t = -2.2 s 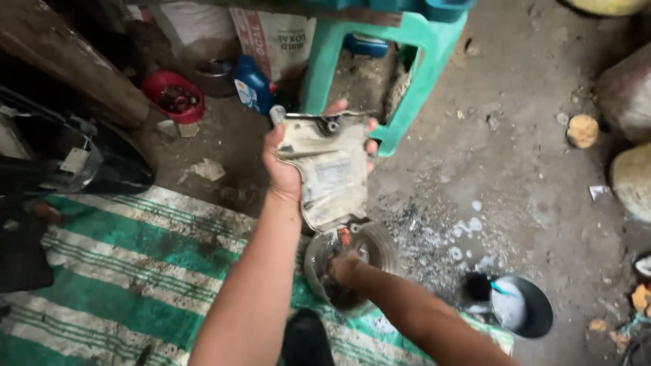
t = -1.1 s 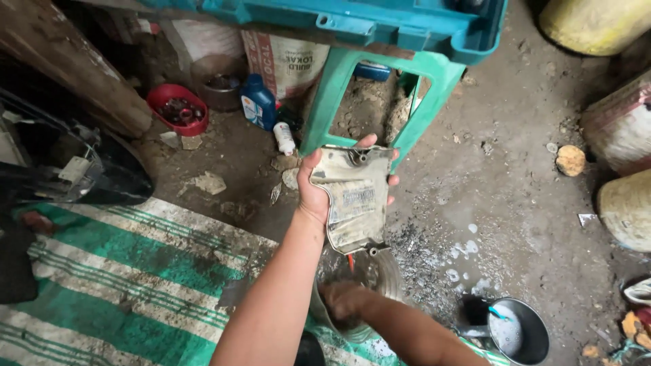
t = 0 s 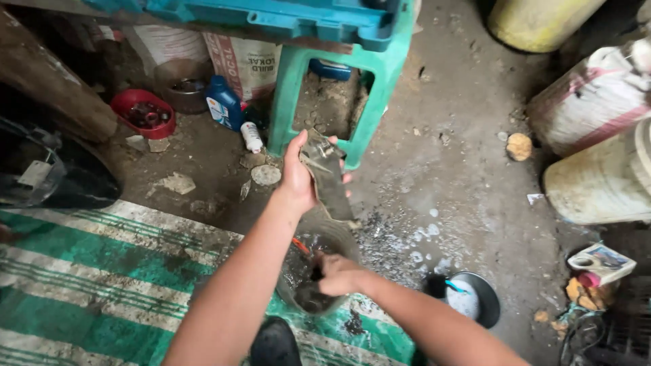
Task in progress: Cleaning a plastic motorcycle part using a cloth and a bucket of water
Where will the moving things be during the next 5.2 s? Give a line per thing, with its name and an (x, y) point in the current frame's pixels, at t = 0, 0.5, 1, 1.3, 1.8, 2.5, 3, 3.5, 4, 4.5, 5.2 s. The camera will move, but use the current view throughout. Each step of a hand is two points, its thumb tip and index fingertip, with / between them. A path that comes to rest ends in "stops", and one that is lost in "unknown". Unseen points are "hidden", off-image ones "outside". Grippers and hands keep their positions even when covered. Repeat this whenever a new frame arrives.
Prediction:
grey motorcycle engine cover: (329, 178) (387, 228) (418, 263) (409, 269) (388, 255) (428, 261) (420, 261) (413, 243) (406, 244) (429, 264) (436, 276)
dark cloth: (316, 270) (444, 230) (457, 208) (463, 213) (476, 227) (482, 241) (459, 229) (500, 205) (479, 215) (449, 205) (437, 219)
left hand: (305, 133)/(335, 143) (369, 181)/(394, 186) (397, 218)/(450, 214) (389, 217)/(418, 212) (357, 211)/(417, 209) (414, 209)/(461, 203) (410, 210)/(459, 208) (387, 197)/(426, 189) (378, 193)/(416, 196) (419, 208)/(447, 225) (434, 225)/(454, 246)
right hand: (317, 289)/(315, 259) (448, 224)/(445, 215) (466, 211)/(478, 209) (481, 196)/(479, 207) (495, 184)/(490, 193) (475, 233)/(470, 198) (481, 211)/(483, 203) (508, 190)/(506, 191) (494, 196)/(499, 198) (434, 224)/(441, 215) (451, 236)/(444, 229)

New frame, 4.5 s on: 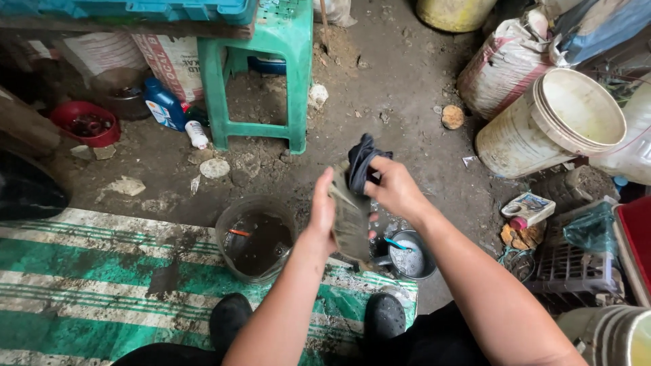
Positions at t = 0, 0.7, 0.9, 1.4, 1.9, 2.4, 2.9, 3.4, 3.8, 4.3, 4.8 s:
grey motorcycle engine cover: (350, 217) (361, 229) (363, 233) (352, 217) (353, 222) (352, 220) (357, 221) (356, 222) (359, 220) (350, 209) (349, 214)
dark cloth: (363, 163) (357, 177) (361, 178) (376, 171) (350, 179) (366, 179) (357, 177) (366, 180) (363, 178) (382, 165) (360, 171)
left hand: (332, 166)/(366, 182) (350, 181)/(378, 202) (354, 181)/(381, 203) (343, 168)/(366, 189) (348, 175)/(366, 196) (351, 172)/(361, 189) (355, 180)/(355, 182) (358, 177)/(365, 186) (361, 177)/(355, 175) (347, 166)/(355, 177) (344, 167)/(349, 169)
right hand: (352, 181)/(358, 172) (370, 192)/(363, 186) (372, 180)/(374, 183) (372, 167)/(373, 171) (357, 187)/(349, 182) (364, 184)/(359, 180) (354, 188)/(347, 176) (360, 188)/(357, 173) (361, 185)/(356, 174) (380, 185)/(376, 184) (363, 186)/(361, 186)

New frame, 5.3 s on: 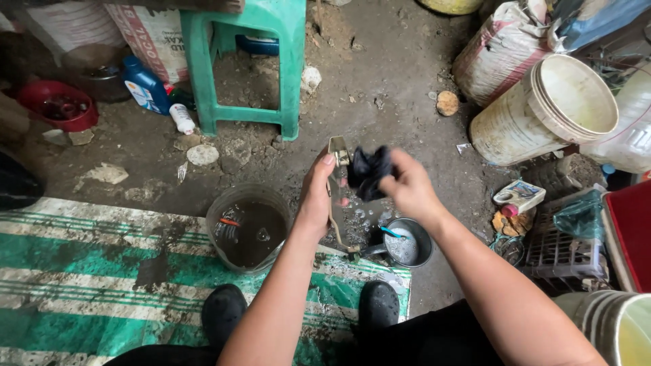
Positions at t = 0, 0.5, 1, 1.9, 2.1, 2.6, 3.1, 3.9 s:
grey motorcycle engine cover: (336, 196) (356, 210) (356, 208) (337, 207) (339, 207) (330, 194) (339, 198) (340, 210)
dark cloth: (369, 171) (363, 184) (363, 182) (344, 171) (345, 172) (357, 182) (372, 175) (346, 176)
left hand: (336, 154)/(338, 150) (362, 176)/(358, 150) (354, 172)/(361, 147) (320, 171)/(341, 149) (330, 179)/(341, 150) (300, 156)/(317, 134) (299, 162)/(319, 136) (310, 185)/(331, 149)
right hand: (377, 180)/(376, 173) (360, 167)/(365, 165) (366, 160)/(368, 162) (350, 198)/(340, 166) (346, 200)/(343, 160) (364, 202)/(356, 175) (376, 167)/(386, 168) (356, 200)/(337, 177)

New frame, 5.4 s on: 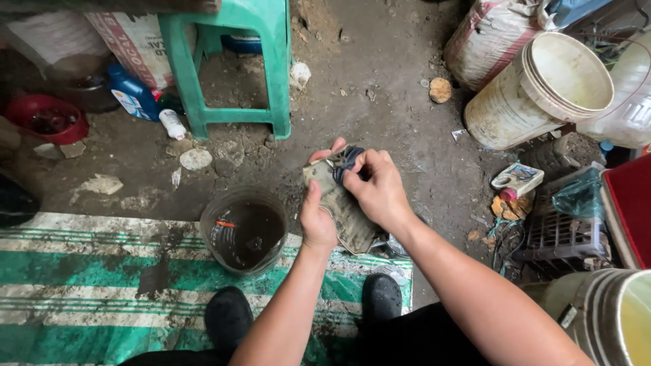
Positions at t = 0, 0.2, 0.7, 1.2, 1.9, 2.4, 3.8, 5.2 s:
grey motorcycle engine cover: (343, 204) (343, 202) (346, 203) (340, 203) (339, 205) (333, 204) (338, 211) (330, 209)
dark cloth: (348, 163) (349, 161) (358, 154) (351, 161) (351, 160) (369, 165) (360, 172) (344, 162)
left hand: (309, 179)/(323, 153) (304, 181)/(324, 155) (301, 180)/(329, 155) (282, 178)/(316, 154) (289, 166)/(316, 149) (287, 166)/(315, 151) (298, 155)/(337, 150) (286, 160)/(317, 154)
right hand: (346, 174)/(355, 172) (349, 172)/(353, 175) (360, 157)/(361, 172) (342, 172)/(357, 165) (344, 165)/(363, 151) (368, 153)/(371, 146) (357, 176)/(352, 162) (347, 170)/(343, 160)

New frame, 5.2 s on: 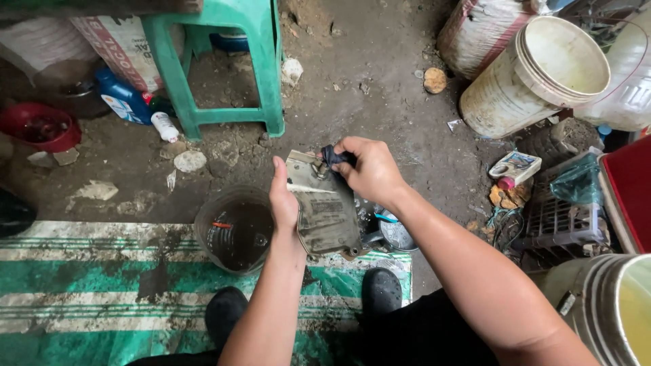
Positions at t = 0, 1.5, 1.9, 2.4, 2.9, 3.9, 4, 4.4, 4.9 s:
grey motorcycle engine cover: (323, 205) (326, 202) (333, 206) (319, 199) (324, 205) (305, 202) (299, 201) (311, 204) (300, 198)
dark cloth: (337, 158) (346, 168) (354, 174) (360, 159) (345, 169) (361, 175) (367, 171) (352, 174) (362, 176)
left hand: (277, 157)/(309, 150) (284, 145)/(319, 146) (298, 142)/(328, 144) (276, 143)/(315, 139) (284, 142)/(316, 140) (254, 142)/(302, 142) (247, 140)/(294, 139) (269, 133)/(306, 138) (257, 117)/(286, 129)
right hand: (340, 166)/(335, 155) (346, 167)/(344, 174) (354, 164)/(356, 173) (360, 145)/(353, 160) (348, 165)/(340, 171) (365, 176)/(346, 155) (381, 175)/(359, 147) (345, 168)/(342, 159) (368, 166)/(353, 152)

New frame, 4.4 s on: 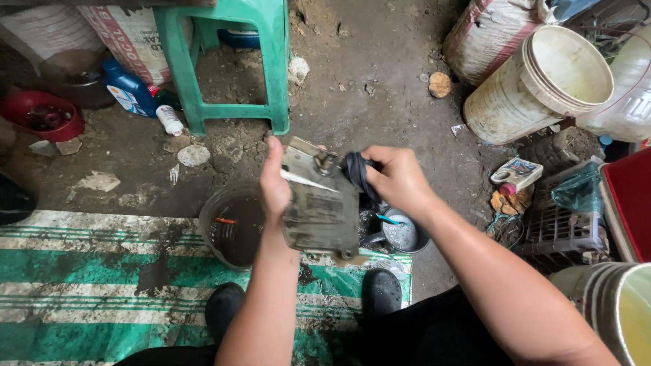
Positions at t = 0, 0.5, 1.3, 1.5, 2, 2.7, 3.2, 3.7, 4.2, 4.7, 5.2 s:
grey motorcycle engine cover: (320, 201) (311, 195) (326, 187) (328, 189) (321, 188) (383, 223) (367, 191) (338, 191) (357, 186) (348, 178) (354, 183)
dark cloth: (359, 174) (369, 176) (377, 156) (381, 158) (374, 161) (368, 163) (447, 115) (350, 169) (334, 172) (343, 174) (329, 168)
left hand: (282, 129)/(318, 136) (273, 112)/(297, 126) (280, 142)/(307, 147) (281, 139)/(307, 146) (282, 127)/(303, 138) (347, 190)/(350, 182) (337, 202)/(347, 155) (319, 169)/(330, 148) (326, 170)/(338, 160) (306, 165)/(328, 144) (295, 154)/(353, 164)
right hand: (352, 167)/(350, 159) (375, 166)/(361, 152) (375, 134)/(369, 147) (376, 149)/(376, 158) (367, 152)/(363, 159) (377, 171)/(383, 175) (451, 113)/(449, 114) (366, 169)/(354, 162) (336, 164)/(333, 165) (352, 188)/(347, 167) (335, 177)/(325, 167)

